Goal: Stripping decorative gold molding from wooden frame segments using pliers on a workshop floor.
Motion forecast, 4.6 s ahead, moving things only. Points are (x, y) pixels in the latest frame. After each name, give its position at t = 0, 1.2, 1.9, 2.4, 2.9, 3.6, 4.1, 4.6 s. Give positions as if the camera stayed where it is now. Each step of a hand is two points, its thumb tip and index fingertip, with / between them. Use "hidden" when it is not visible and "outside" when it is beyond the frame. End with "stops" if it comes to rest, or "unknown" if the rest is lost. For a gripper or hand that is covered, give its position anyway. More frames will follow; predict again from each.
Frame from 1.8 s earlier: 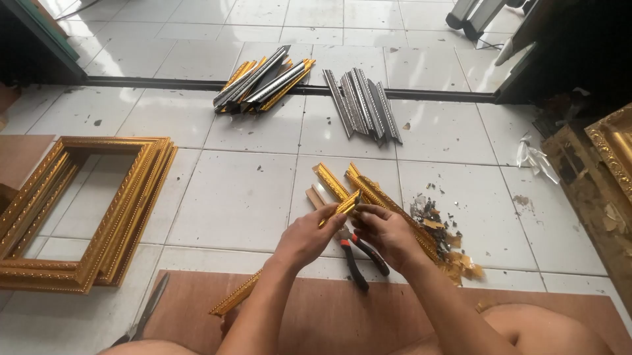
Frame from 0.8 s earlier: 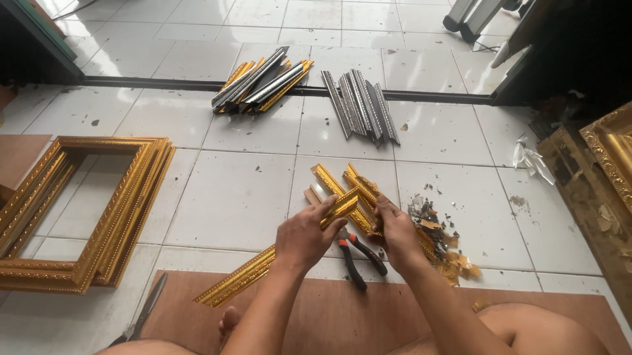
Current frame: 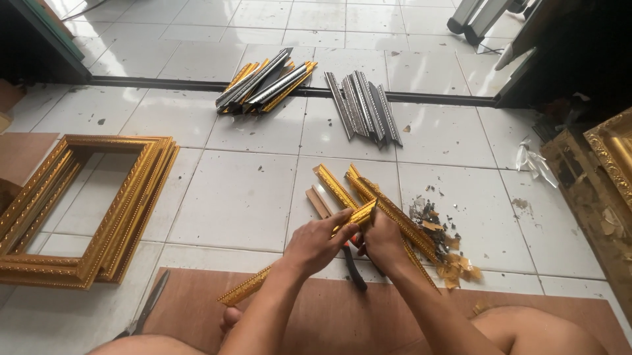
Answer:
long gold molding strip: (296, 254) (318, 198) (242, 214) (287, 221) (282, 214) (274, 210) (261, 208) (275, 183)
strip of brown tape: hidden (339, 213) (451, 174) (441, 203) (443, 203) (438, 207) stops
left hand: (355, 224)/(351, 212) (325, 195)/(322, 196) (172, 216)/(196, 200) (217, 193)/(241, 175) (215, 197)/(237, 179) (216, 188)/(240, 170) (192, 198)/(214, 178) (251, 162)/(272, 159)
right hand: (362, 214)/(357, 226) (359, 208)/(357, 211) (477, 203)/(477, 198) (430, 222)/(429, 218) (421, 216)/(412, 213) (337, 251)/(335, 248) (342, 229)/(344, 221) (326, 242)/(328, 245)

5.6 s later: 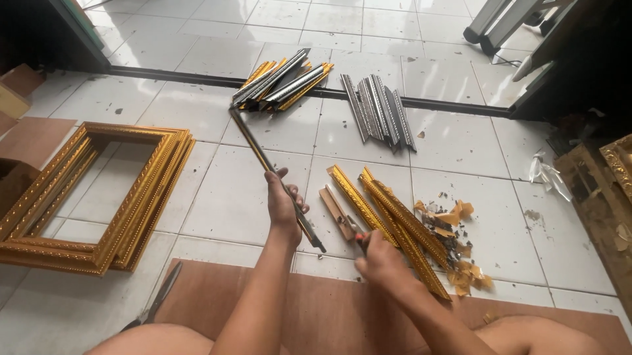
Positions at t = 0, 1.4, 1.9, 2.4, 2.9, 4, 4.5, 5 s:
long gold molding strip: (276, 179) (273, 174) (283, 162) (282, 184) (326, 207) (329, 217) (221, 184) (207, 190)
black and orange pliers: (361, 242) (340, 243) (341, 257) (365, 237) (349, 275) stops
left hand: (265, 174)/(287, 171) (264, 170)/(283, 166) (272, 161)/(301, 158) (267, 174)/(291, 173) (330, 212)/(327, 195) (323, 226)/(314, 224) (222, 196)/(219, 197) (260, 202)/(260, 200)
right hand: (358, 260)/(369, 242) (334, 252)/(339, 248) (328, 254)/(332, 266) (357, 256)/(366, 253) (351, 233)/(343, 235) (337, 231)/(326, 238) (219, 208)/(219, 212) (261, 237)/(261, 236)

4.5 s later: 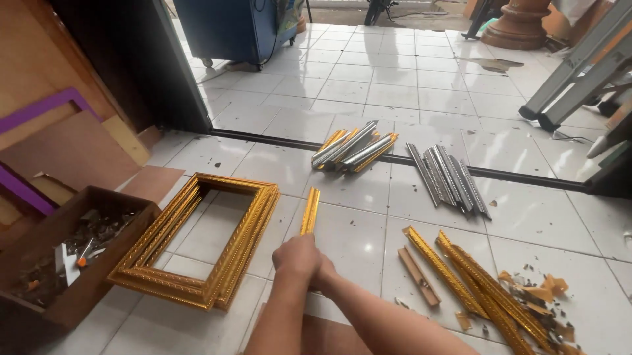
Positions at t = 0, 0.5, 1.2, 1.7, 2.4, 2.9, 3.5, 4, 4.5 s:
long gold molding strip: (307, 237) (294, 242) stops
black and orange pliers: (438, 346) (438, 346) (438, 346) (438, 346) (438, 346) (438, 346) (438, 346) (438, 346) (429, 336)
short gold molding strip: (499, 292) (499, 292) (490, 286) (477, 273) (437, 311) (450, 322) (433, 302) (417, 298) (387, 277)
long gold molding strip: (488, 307) (488, 307) (488, 307) (488, 307) (469, 291) (510, 302) stops
left hand: (315, 249)/(308, 249) (353, 258)/(350, 256) (451, 306)/(440, 307) (477, 318)/(461, 289) (448, 283)/(448, 301) (473, 301)/(471, 320) (437, 271)/(450, 288) (429, 287)/(419, 283) (393, 266)/(388, 268)
right hand: (309, 259)/(306, 264) (340, 293)/(340, 293) (514, 319)/(503, 293) (518, 306)/(512, 283) (485, 316)/(467, 289) (526, 268)/(486, 277) (532, 297)/(526, 294) (538, 295)/(538, 302) outside/(440, 337)

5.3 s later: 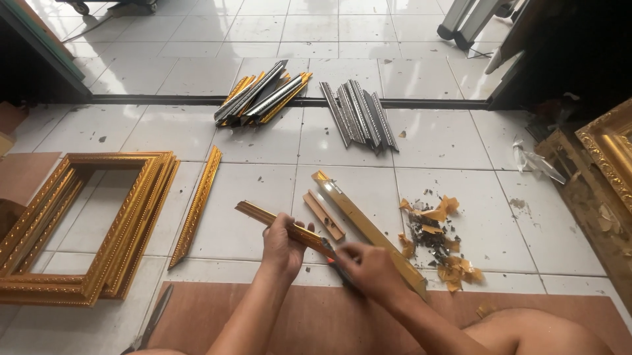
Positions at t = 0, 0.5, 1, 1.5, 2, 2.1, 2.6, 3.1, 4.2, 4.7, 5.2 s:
black and orange pliers: (339, 265) (340, 269) (350, 271) (346, 272) (337, 263) (338, 264) (338, 264) (343, 271) (350, 269) stops
short gold molding strip: (283, 227) (299, 235) (309, 235) (298, 227) (289, 225) (293, 226) (292, 229) (304, 235) (360, 224) (359, 219) (323, 221)
left hand: (291, 220)/(286, 222) (287, 211)/(301, 218) (286, 212)/(313, 213) (282, 208)/(303, 204) (275, 208)/(292, 207) (278, 206)/(296, 206) (274, 208)/(293, 209) (285, 210)/(304, 213) (355, 232)/(356, 226) (352, 229)/(360, 229) (316, 197)/(353, 209)
right hand: (335, 254)/(333, 252) (331, 245)/(319, 245) (358, 248)/(357, 240) (329, 266)/(336, 276) (322, 265)/(327, 275) (321, 264)/(326, 273) (325, 271)/(325, 272) (328, 270)/(331, 277) (390, 199)/(393, 202) (383, 206)/(382, 206) (417, 214)/(425, 217)

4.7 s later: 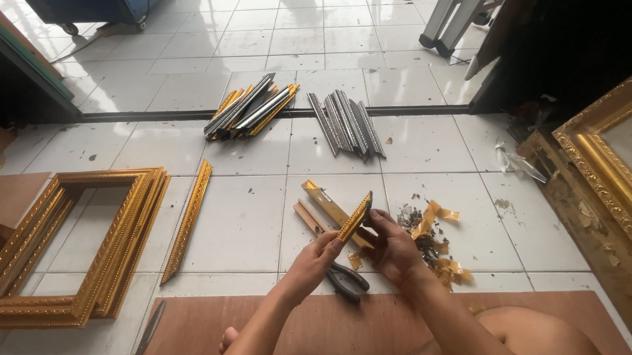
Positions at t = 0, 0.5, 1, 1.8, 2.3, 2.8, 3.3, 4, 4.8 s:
black and orange pliers: (345, 279) (345, 279) (345, 279) (345, 279) (345, 279) (328, 266) (335, 271) (338, 256) (340, 248)
short gold molding strip: (350, 227) (314, 231) (290, 219) (203, 223) stops
long gold molding strip: (359, 238) (359, 238) (359, 238) (359, 238) (365, 219) (301, 211) (293, 218) (276, 228) (268, 219)
left hand: (341, 238)/(350, 237) (303, 208)/(341, 218) (290, 229)/(267, 220) (289, 207)/(301, 234) (300, 238)/(303, 246) (290, 236)/(297, 232) (302, 221)/(289, 236) (299, 238)/(290, 231) (294, 230)/(283, 225)
right hand: (371, 213)/(370, 214) (406, 220)/(413, 222) (269, 269)/(263, 265) (299, 238)/(300, 249) (389, 246)/(387, 247) (322, 263)/(325, 262) (338, 237)/(332, 233) (344, 267)/(346, 272) (343, 273)/(329, 247)

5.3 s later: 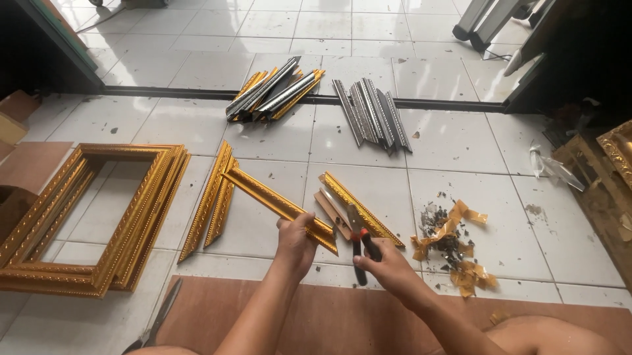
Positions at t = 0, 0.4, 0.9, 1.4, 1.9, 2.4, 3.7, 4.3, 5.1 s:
black and orange pliers: (361, 240) (359, 248) (359, 253) (358, 252) (356, 253) (353, 253) (375, 268) stops
long gold molding strip: (281, 207) (277, 209) (278, 207) (265, 208) (267, 213) (265, 214) (296, 204) stops
left hand: (312, 213)/(296, 213) (308, 209)/(294, 214) (310, 209)/(294, 216) (305, 209)/(290, 218) (304, 211)/(288, 222) (300, 208)/(285, 217) (332, 203)/(316, 202) (333, 204)/(316, 201) (333, 207)/(312, 205)
right hand: (354, 257)/(357, 251) (359, 263)/(350, 259) (363, 266)/(350, 258) (361, 270)/(369, 278) (353, 267)/(367, 280) (353, 268)/(361, 282) (369, 242)/(368, 237) (416, 227)/(425, 250) (406, 229)/(409, 228)

